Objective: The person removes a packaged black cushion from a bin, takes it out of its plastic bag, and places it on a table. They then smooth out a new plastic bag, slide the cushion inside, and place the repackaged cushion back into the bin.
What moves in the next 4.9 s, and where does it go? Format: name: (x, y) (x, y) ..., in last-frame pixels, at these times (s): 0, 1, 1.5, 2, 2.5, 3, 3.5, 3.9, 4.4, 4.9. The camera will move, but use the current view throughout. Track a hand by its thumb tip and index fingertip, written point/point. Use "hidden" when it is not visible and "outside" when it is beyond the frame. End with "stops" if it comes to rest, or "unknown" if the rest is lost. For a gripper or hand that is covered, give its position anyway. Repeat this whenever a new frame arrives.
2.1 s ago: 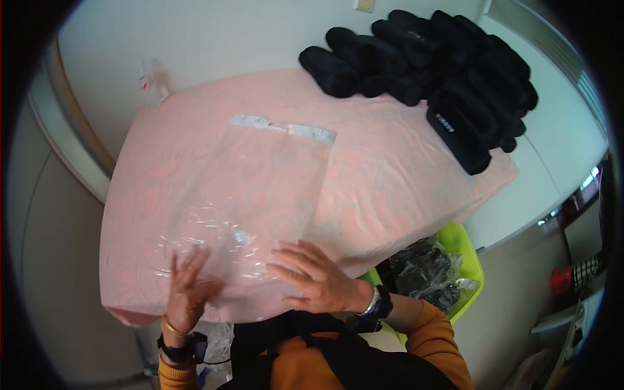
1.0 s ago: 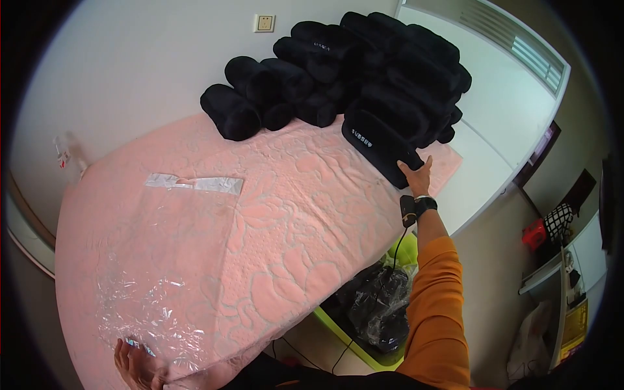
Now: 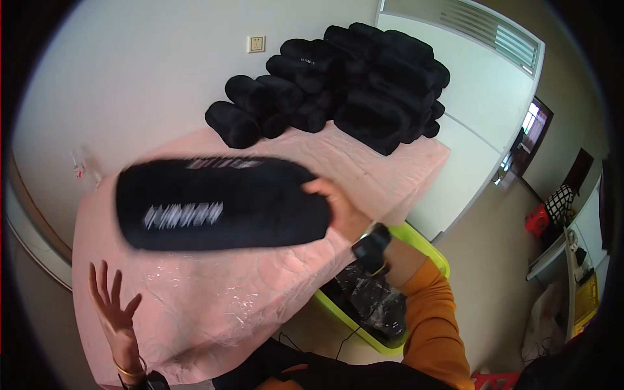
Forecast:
black cushion with white lettering: (222, 204) (109, 235) (137, 209) (161, 223) (157, 223) (157, 219) (166, 223) (176, 227) (165, 211) (217, 214)
left hand: (131, 326)/(111, 284) (55, 279)/(65, 247) (98, 259)/(70, 205) (102, 240)/(115, 230) (104, 258)/(94, 215) (109, 243)/(102, 219) (93, 243)/(108, 221) (110, 241)/(129, 233) (142, 267)/(109, 242) (221, 299)/(214, 257)
right hand: (304, 183)/(283, 182) (135, 255)/(133, 181) (203, 178)/(193, 175) (201, 214)/(203, 163) (214, 190)/(207, 179) (211, 208)/(204, 173) (205, 203)/(204, 177) (209, 208)/(207, 172) (204, 202)/(183, 202) (228, 196)/(209, 199)

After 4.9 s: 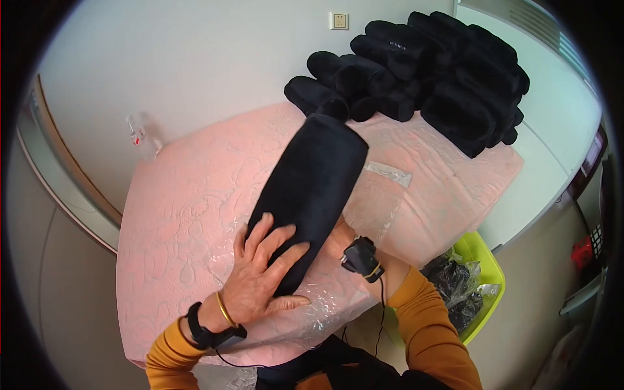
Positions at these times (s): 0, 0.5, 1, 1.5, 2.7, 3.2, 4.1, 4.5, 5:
black cushion with white lettering: (307, 200) (322, 222) (341, 212) (276, 202) (162, 303) (172, 296) (156, 314) (160, 322) (163, 315)
left hand: (308, 302)/(309, 255) (351, 259)/(351, 173) (320, 293)/(293, 210) (227, 268)/(195, 188) (169, 337)/(141, 280) (169, 342)/(136, 293) (169, 355)/(135, 321) (171, 351)/(142, 296) (163, 355)/(124, 314)
right hand: (320, 180)/(295, 180) (319, 184)/(292, 179) (348, 192)/(320, 180) (374, 127)/(342, 126) (201, 303)/(161, 262) (224, 290)/(183, 249) (182, 311)/(153, 261) (206, 320)/(162, 279) (215, 301)/(176, 266)

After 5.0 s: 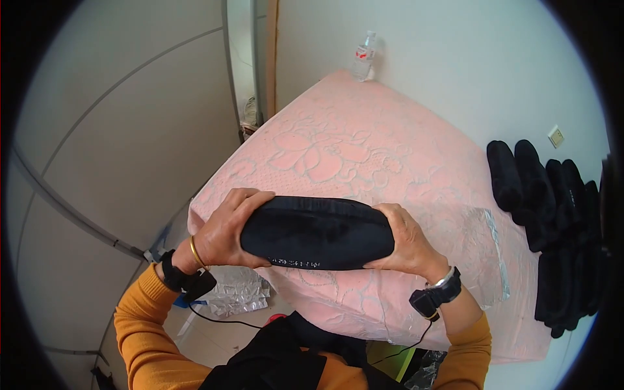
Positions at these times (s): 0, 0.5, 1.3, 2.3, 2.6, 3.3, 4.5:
black cushion with white lettering: (316, 233) (328, 221) (310, 198) (369, 294) (449, 289) (466, 291) (453, 270)
clear plastic bag: (439, 258) (439, 258) (432, 260) (451, 266) (443, 271) (436, 258) (428, 251)
left hand: (263, 262)/(273, 194) (262, 250)/(259, 188) (229, 244)/(235, 212) (292, 307)/(306, 260) (394, 307)/(397, 273) (429, 288)/(444, 257) (411, 232)/(417, 234)
right hand: (369, 262)/(376, 207) (404, 249)/(424, 214) (411, 302)/(416, 295) (454, 302)/(458, 302) (443, 324)/(449, 327) (477, 291)/(491, 271) (476, 272)/(488, 254)

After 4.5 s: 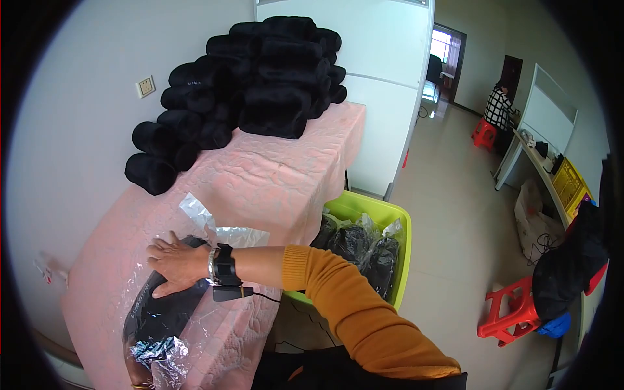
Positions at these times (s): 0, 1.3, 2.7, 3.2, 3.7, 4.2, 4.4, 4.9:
black cushion with white lettering: (168, 300) (175, 297) (170, 305) (166, 308) (169, 304) (171, 302) (184, 298) (185, 292)
clear plastic bag: (185, 288) (179, 292) (164, 303) (163, 310) (168, 311) (173, 311) (197, 295) (205, 292)
left hand: (134, 339)/(141, 327) (173, 340)/(137, 291) (177, 360)/(133, 311) (173, 363)/(128, 318) (127, 351)/(128, 343) (144, 351)/(144, 352) (155, 358)/(154, 361) (144, 332)/(107, 290)
right hand: (157, 291)/(152, 264) (177, 283)/(163, 261) (177, 297)/(157, 270) (189, 278)/(167, 251) (212, 235)/(218, 228) (185, 267)/(168, 231) (185, 308)/(167, 276) (211, 327)/(202, 311)

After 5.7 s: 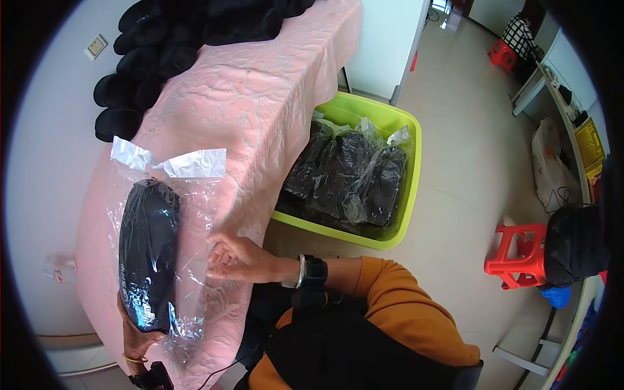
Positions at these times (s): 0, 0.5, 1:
black cushion with white lettering: (149, 253) (207, 214) (327, 189)
clear plastic bag: (164, 244) (218, 196) (326, 194)
left hand: (167, 340)/(124, 286) (217, 304)/(155, 265) (260, 285)/(247, 226)
right hand: (212, 275)/(208, 239) (240, 271)/(242, 212) (347, 204)/(347, 193)

